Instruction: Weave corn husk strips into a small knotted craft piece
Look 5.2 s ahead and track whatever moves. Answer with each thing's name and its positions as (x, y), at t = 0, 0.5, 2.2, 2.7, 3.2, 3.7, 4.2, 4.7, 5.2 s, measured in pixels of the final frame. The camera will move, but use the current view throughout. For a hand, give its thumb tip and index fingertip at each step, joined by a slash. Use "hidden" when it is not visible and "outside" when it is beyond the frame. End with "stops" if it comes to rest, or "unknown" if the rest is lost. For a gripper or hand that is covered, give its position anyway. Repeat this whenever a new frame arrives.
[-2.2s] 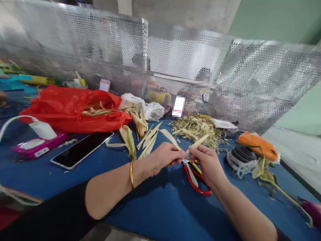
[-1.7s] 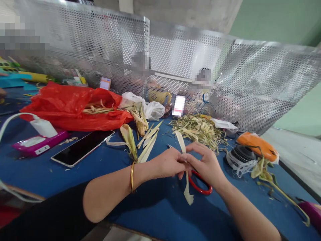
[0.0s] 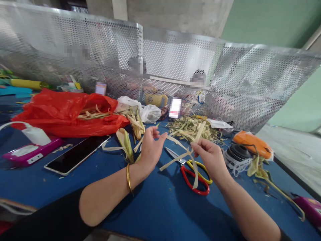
knotted corn husk strips: (190, 153) (186, 154) (176, 156) (170, 148) (174, 152) (179, 154) (178, 151) (174, 148) (181, 152)
left hand: (166, 132)/(159, 127) (188, 155)/(186, 161) (181, 152)/(180, 158) unknown
right hand: (191, 143)/(196, 152) (187, 145)/(188, 152) (181, 157)/(181, 161) (175, 161)/(173, 163) (172, 164)/(170, 167) (179, 151)/(182, 154) (180, 150)/(183, 154) (179, 160)/(172, 158) (185, 149)/(185, 155)

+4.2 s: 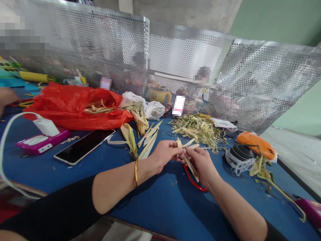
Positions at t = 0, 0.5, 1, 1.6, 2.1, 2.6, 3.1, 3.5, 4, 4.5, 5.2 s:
knotted corn husk strips: (182, 148) (177, 144) (184, 149) (183, 146) (181, 148) (183, 150) (183, 151) (184, 152) (188, 161) (190, 163) (184, 154)
left hand: (187, 150)/(185, 149) (183, 146)/(179, 148) (185, 153)/(187, 155) (188, 149)/(185, 153) (182, 151)/(180, 147) (182, 153)/(180, 151) (187, 153)/(182, 152) (186, 157)/(182, 152) (187, 164)/(185, 169) (194, 168)/(185, 175) (188, 156)/(186, 162)
right hand: (184, 147)/(186, 151) (182, 156)/(175, 154) (189, 146)/(188, 152) (189, 145)/(192, 149) (192, 151)/(187, 150) (190, 142)/(191, 153) (185, 153)/(192, 164) (185, 153)/(189, 155) (184, 153)/(187, 158) (191, 142)/(193, 148) (187, 148)/(190, 154)

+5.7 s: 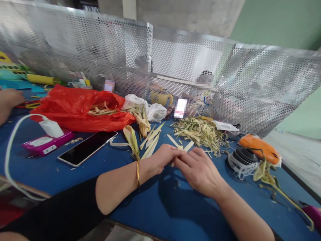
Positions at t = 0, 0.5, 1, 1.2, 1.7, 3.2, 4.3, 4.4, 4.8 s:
knotted corn husk strips: (181, 149) (182, 148) (182, 147) (180, 148) (180, 149) (185, 157) (184, 149) stops
left hand: (188, 154)/(183, 158) (191, 152)/(184, 155) (186, 146)/(185, 150) (183, 143)/(185, 149) (188, 149)/(181, 152) (194, 152)/(183, 161) (191, 153)/(185, 154) (192, 153)/(186, 153) (192, 149)/(186, 151)
right hand: (181, 163)/(178, 163) (181, 161)/(181, 165) (179, 169)/(176, 163) (187, 156)/(183, 146) (188, 152)/(191, 162) (188, 158)/(189, 163) (182, 161)/(181, 166) (183, 162)/(181, 168) (181, 167)/(177, 171)

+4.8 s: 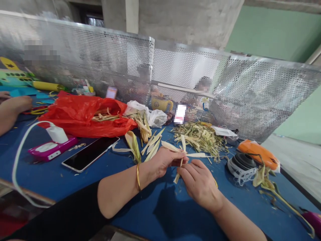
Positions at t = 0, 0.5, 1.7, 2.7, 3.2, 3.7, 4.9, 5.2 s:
knotted corn husk strips: (184, 154) (181, 151) (190, 166) (183, 153) (182, 153) (187, 144) (180, 153) (184, 162)
left hand: (192, 155)/(186, 157) (188, 149)/(184, 154) (200, 180)/(192, 186) (190, 155)/(187, 155) (189, 154)/(185, 153) (180, 141)/(186, 144) (188, 153)/(186, 154) (191, 165)/(190, 168)
right hand: (182, 172)/(178, 176) (188, 157)/(190, 161) (189, 155)/(193, 165) (184, 167)/(178, 164) (186, 165)/(182, 170) (198, 159)/(195, 158) (185, 169)/(181, 170) (197, 154)/(193, 152)

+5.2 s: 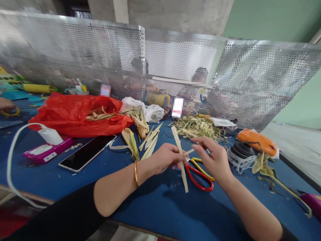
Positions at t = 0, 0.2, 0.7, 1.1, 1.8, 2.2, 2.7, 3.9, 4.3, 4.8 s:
knotted corn husk strips: (182, 155) (186, 164) (178, 151) (175, 148) (180, 148) (181, 151) (181, 146) (188, 151) (181, 148) (183, 151)
left hand: (189, 157)/(188, 161) (201, 174)/(194, 180) (181, 149)/(185, 152) (178, 142)/(182, 144) (185, 144)/(188, 149) (186, 146)/(185, 152) (186, 148)/(185, 149) (192, 155)/(190, 158) (181, 149)/(178, 146) (186, 153)/(181, 148)
right hand: (194, 146)/(190, 144) (184, 152)/(189, 158) (184, 157)/(185, 163) (180, 157)/(178, 162) (188, 151)/(185, 153) (187, 151)/(188, 155) (186, 149)/(187, 150) (190, 149)/(193, 155) (189, 147)/(189, 146) (187, 145)/(187, 148)

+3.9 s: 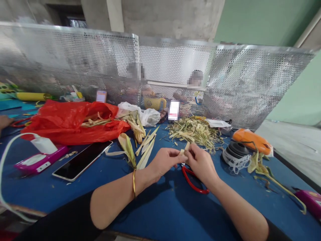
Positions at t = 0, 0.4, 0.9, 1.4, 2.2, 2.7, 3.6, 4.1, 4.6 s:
knotted corn husk strips: (184, 153) (177, 150) (179, 153) (179, 154) (181, 157) (181, 158) (180, 157) (181, 157) (187, 169)
left hand: (187, 157)/(186, 160) (177, 151)/(174, 149) (182, 156)/(177, 151) (182, 155)/(176, 151) (184, 158)/(179, 157) (184, 158)/(179, 156) (182, 160)/(178, 157) (185, 160)/(183, 165) (189, 176)/(188, 182)
right hand: (186, 151)/(189, 157) (185, 150)/(185, 148) (183, 148)/(183, 151) (184, 155)/(185, 157) (185, 158)/(187, 161) (186, 159)/(189, 161) (183, 158)/(185, 160) (181, 152)/(181, 155) (184, 149)/(186, 154)

